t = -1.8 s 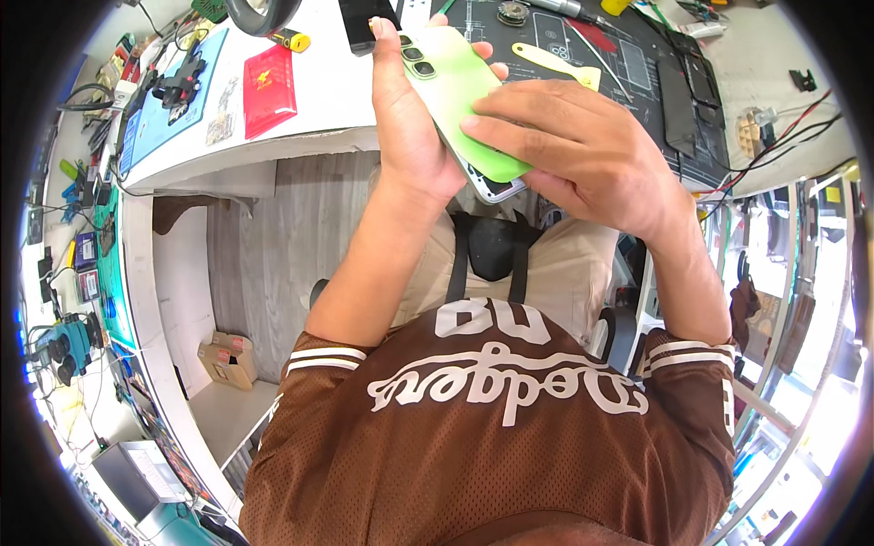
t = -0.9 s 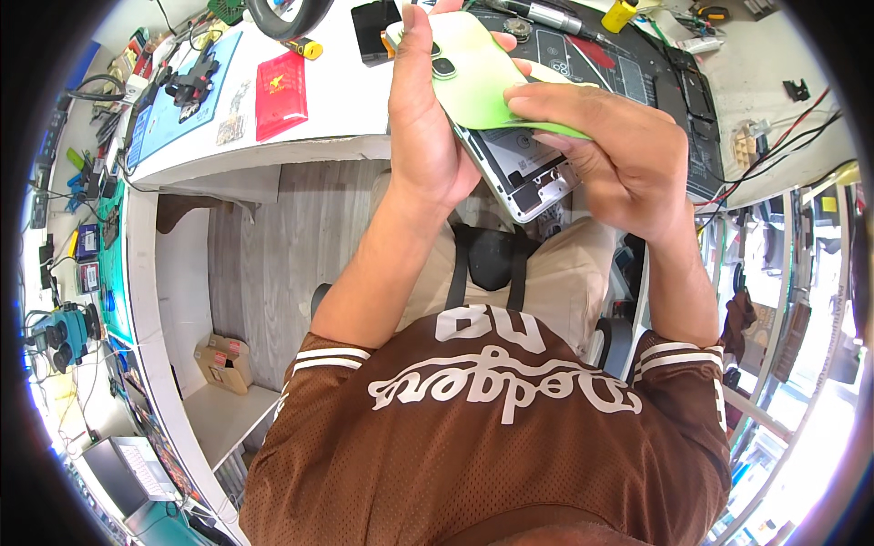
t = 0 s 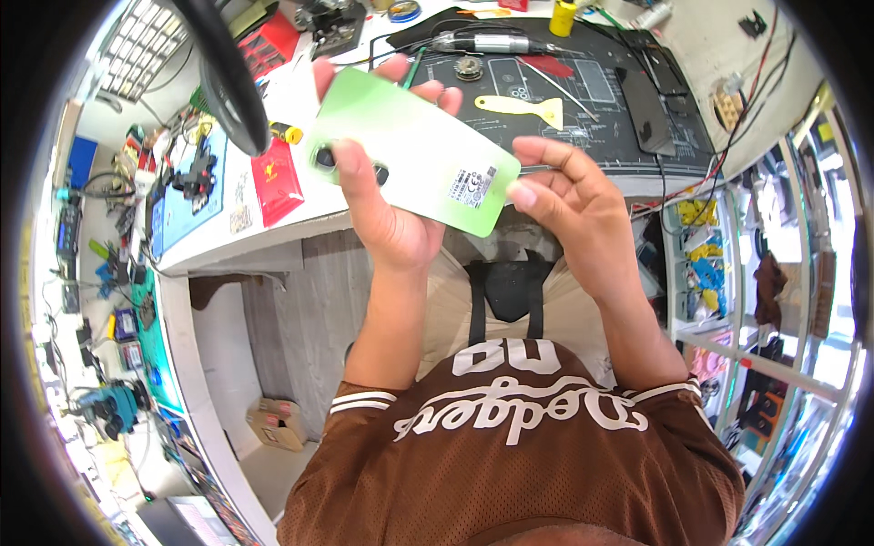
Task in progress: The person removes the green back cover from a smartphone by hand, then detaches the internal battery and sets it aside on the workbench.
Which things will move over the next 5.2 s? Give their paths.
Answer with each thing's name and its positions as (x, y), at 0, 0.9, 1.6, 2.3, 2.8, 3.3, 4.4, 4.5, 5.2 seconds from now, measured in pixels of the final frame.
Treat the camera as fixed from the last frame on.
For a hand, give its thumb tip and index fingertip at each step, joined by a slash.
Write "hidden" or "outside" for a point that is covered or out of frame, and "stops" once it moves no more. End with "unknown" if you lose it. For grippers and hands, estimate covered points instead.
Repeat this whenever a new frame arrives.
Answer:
smartphone body: (407, 150) (484, 130) (511, 188) (511, 176) (496, 176) (515, 204) (463, 144) (464, 139) (508, 140)
green phone back cover: (412, 150) (487, 166) (512, 223) (506, 219) (502, 216) (526, 250) (491, 189) (493, 183) (511, 140)
left hand: (311, 146)/(322, 67) (401, 231)/(414, 116) (487, 209)/(527, 201) (540, 238)/(506, 141) (470, 184)/(525, 185) (498, 165)/(563, 195) (443, 131)/(513, 126) (446, 134)/(500, 115) (438, 196)/(462, 79)
right hand: (513, 186)/(519, 147) (536, 142)/(529, 133) (542, 223)/(529, 208) (524, 205)/(532, 203) (532, 180)/(524, 174) (531, 224)/(534, 218) (542, 150)/(521, 116) (554, 131)/(526, 96) (529, 179)/(514, 121)

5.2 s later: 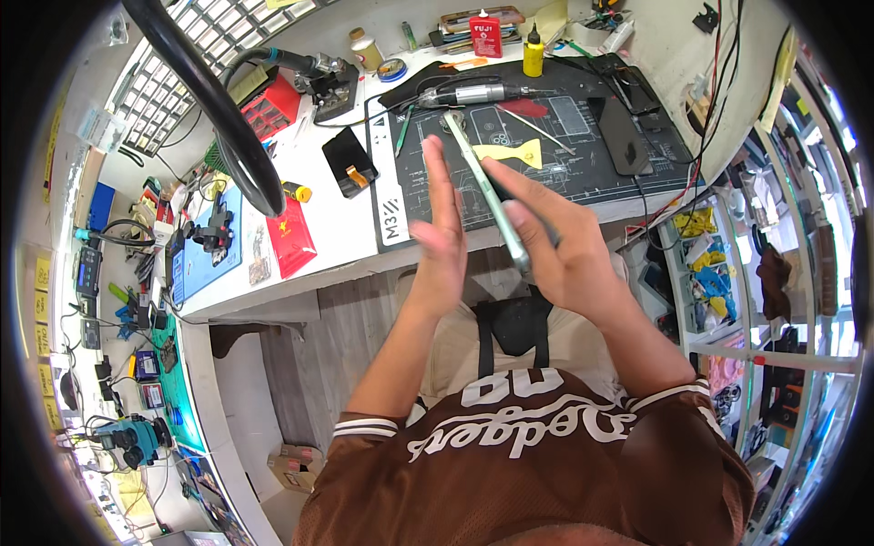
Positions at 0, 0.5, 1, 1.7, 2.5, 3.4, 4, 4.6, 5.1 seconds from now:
smartphone body: (486, 188) (458, 240) (468, 243) (455, 236) (452, 165) (488, 194) (488, 202) (493, 207) (489, 213)
green phone back cover: (489, 188) (461, 206) (464, 211) (454, 207) (466, 158) (487, 167) (492, 186) (500, 197) (495, 205)
left hand: (427, 244)/(443, 138) (407, 188)/(424, 145) (459, 235)/(409, 143) (473, 236)/(389, 144) (489, 186)/(424, 115) (519, 211)/(424, 119) (521, 228)/(416, 115) (528, 229)/(423, 111) (509, 230)/(420, 122)
right hand: (508, 220)/(489, 171) (483, 255)/(461, 221) (503, 240)/(482, 220) (519, 246)/(488, 215) (510, 212)/(500, 187) (538, 201)/(513, 169) (525, 204)/(500, 171) (522, 200)/(494, 172) (520, 212)/(490, 172)

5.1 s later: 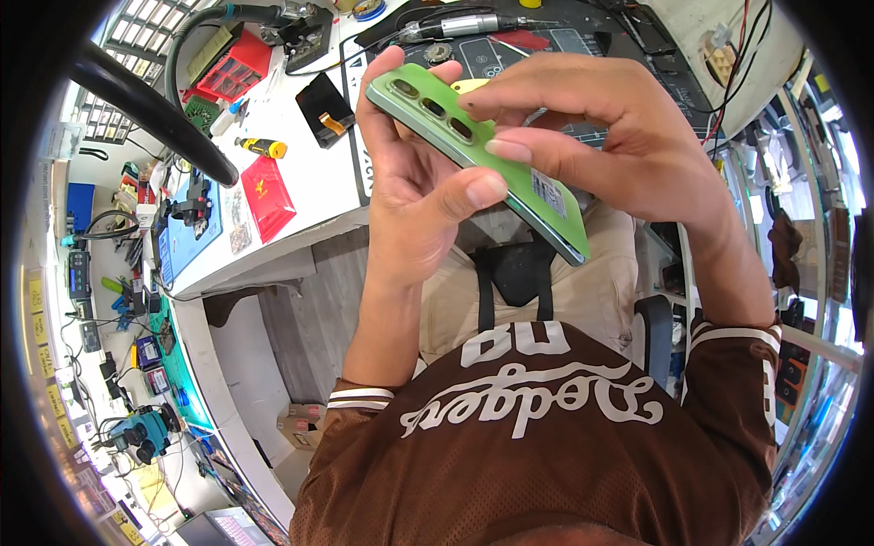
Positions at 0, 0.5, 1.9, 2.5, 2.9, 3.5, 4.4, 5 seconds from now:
smartphone body: (478, 158) (483, 168) (460, 150) (446, 153) (417, 164) (409, 161) (394, 146) (409, 143)
green phone back cover: (485, 147) (494, 157) (464, 126) (458, 150) (423, 167) (412, 170) (405, 156) (423, 154)
left hand: (504, 180)/(387, 55) (522, 198)/(392, 57) (465, 145)/(365, 69) (406, 139)/(380, 58) (297, 157)/(358, 81) (372, 139)/(360, 96) (342, 144)/(366, 78) (366, 127)/(392, 72)
right hand: (519, 155)/(477, 107) (509, 151)/(452, 96) (550, 179)/(498, 107) (467, 149)/(484, 127) (448, 163)/(474, 148) (440, 168)/(460, 169) (432, 151)/(453, 149) (431, 141)/(452, 133)

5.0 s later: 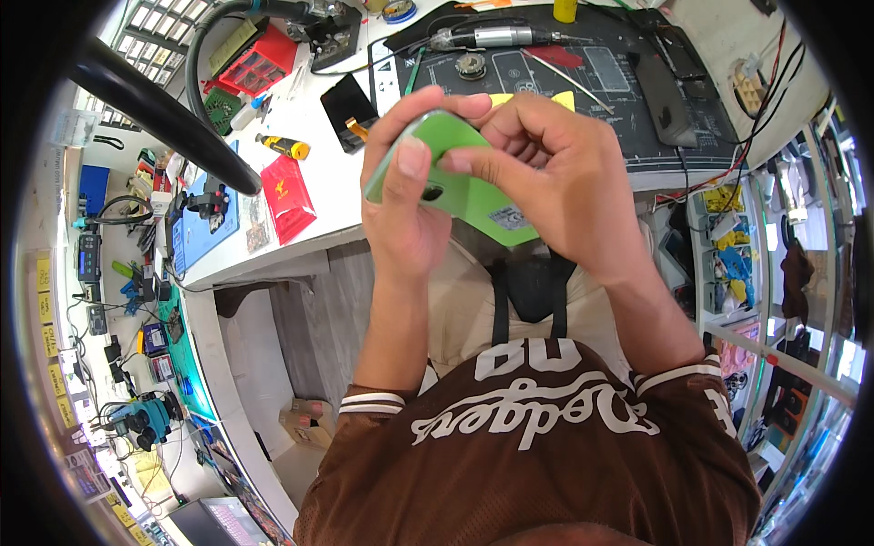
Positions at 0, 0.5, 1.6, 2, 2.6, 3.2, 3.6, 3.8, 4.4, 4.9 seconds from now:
smartphone body: (444, 167) (449, 163) (453, 137) (463, 133) (473, 134) stops
green phone back cover: (456, 177) (467, 175) (464, 146) (477, 142) (486, 141) (487, 146) (487, 144) (490, 145) (485, 151) (486, 144)
left hand: (401, 148)/(428, 88) (405, 127)/(448, 76) (428, 96)/(448, 53) (446, 87)/(458, 44) (445, 99)/(450, 43) (449, 123)/(444, 66) (456, 121)/(445, 60) (457, 116)/(450, 65) (445, 104)/(454, 63) (454, 102)/(459, 57)
right hand: (465, 163)/(486, 157) (479, 160)/(500, 155) (476, 133)/(495, 110) (473, 113)/(496, 105) (476, 132)/(504, 96) (487, 142)/(499, 103) (498, 130)/(505, 109) (504, 128)/(512, 112) (502, 133)/(513, 115) (495, 142)/(509, 78)

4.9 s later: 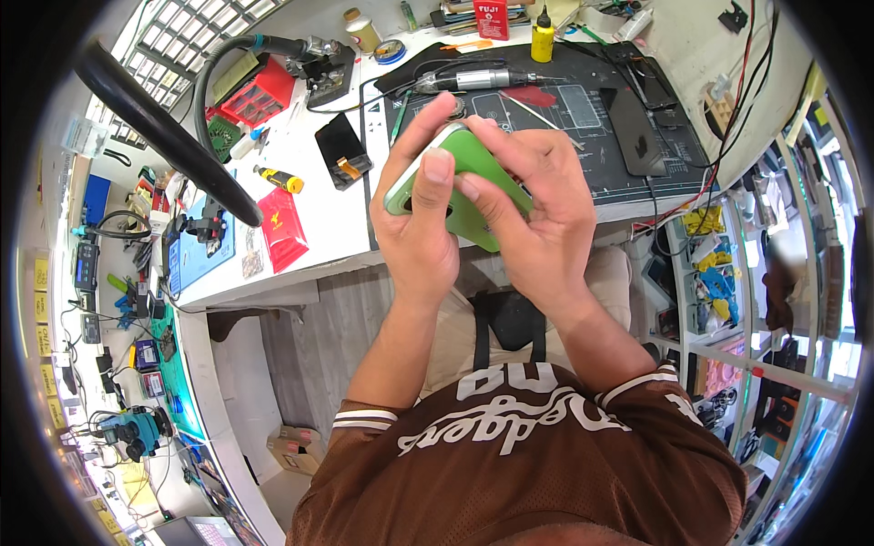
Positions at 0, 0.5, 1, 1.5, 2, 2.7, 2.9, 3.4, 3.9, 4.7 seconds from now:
smartphone body: (448, 177) (439, 180) (434, 150) (430, 143) (426, 149) (433, 154) (423, 157) (422, 190) (418, 169) (440, 123)
green phone back cover: (457, 187) (470, 200) (448, 171) (446, 167) (441, 170) (444, 167) (441, 172) (432, 212) (430, 184) (451, 157)
left hand: (429, 152)/(438, 109) (424, 164)/(482, 137) (424, 112)/(466, 109) (433, 117)/(465, 121) (429, 121)/(457, 128) (404, 123)/(455, 107) (405, 150)/(452, 120) (355, 317)/(439, 179) (340, 284)/(446, 131) (385, 138)/(477, 102)
right hand: (466, 184)/(476, 129) (462, 199)/(480, 166) (452, 160)/(458, 135) (466, 161)/(470, 143) (460, 177)/(467, 158) (453, 160)/(458, 140) (454, 176)/(461, 154) (457, 215)/(452, 204) (456, 201)/(455, 167) (466, 145)/(471, 128)

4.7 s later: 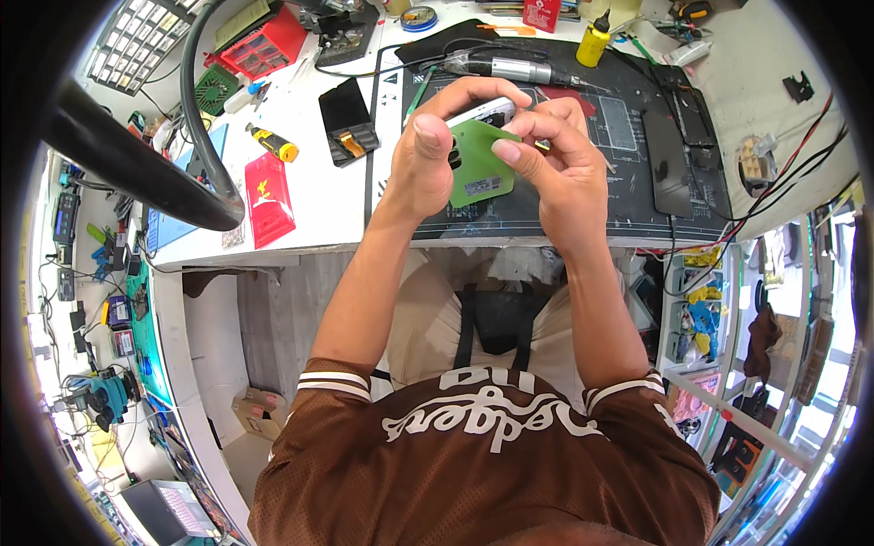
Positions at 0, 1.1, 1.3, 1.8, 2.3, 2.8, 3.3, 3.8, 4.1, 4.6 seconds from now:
smartphone body: (475, 120) (481, 133) (475, 114) (471, 117) (470, 116) (465, 100) (467, 106) (475, 111) (466, 136) (465, 180)
green phone back cover: (478, 161) (476, 175) (477, 163) (474, 162) (476, 165) (476, 151) (475, 155) (483, 166) (475, 173) (490, 201)
left hand: (408, 133)/(517, 99) (412, 155)/(518, 105) (401, 134)/(511, 90) (369, 119)/(511, 91) (393, 109)/(506, 91) (386, 77)/(507, 77) (407, 82)/(501, 84) (418, 91)/(503, 88) (389, 142)/(501, 108) (415, 291)/(516, 153)
right hand: (497, 149)/(505, 129) (496, 171)/(506, 155) (495, 149)/(502, 130) (482, 148)/(491, 137) (487, 153)/(491, 139) (481, 137)/(488, 109) (488, 147)/(494, 128) (500, 152)/(505, 149) (501, 181)/(495, 157) (514, 200)/(505, 176)

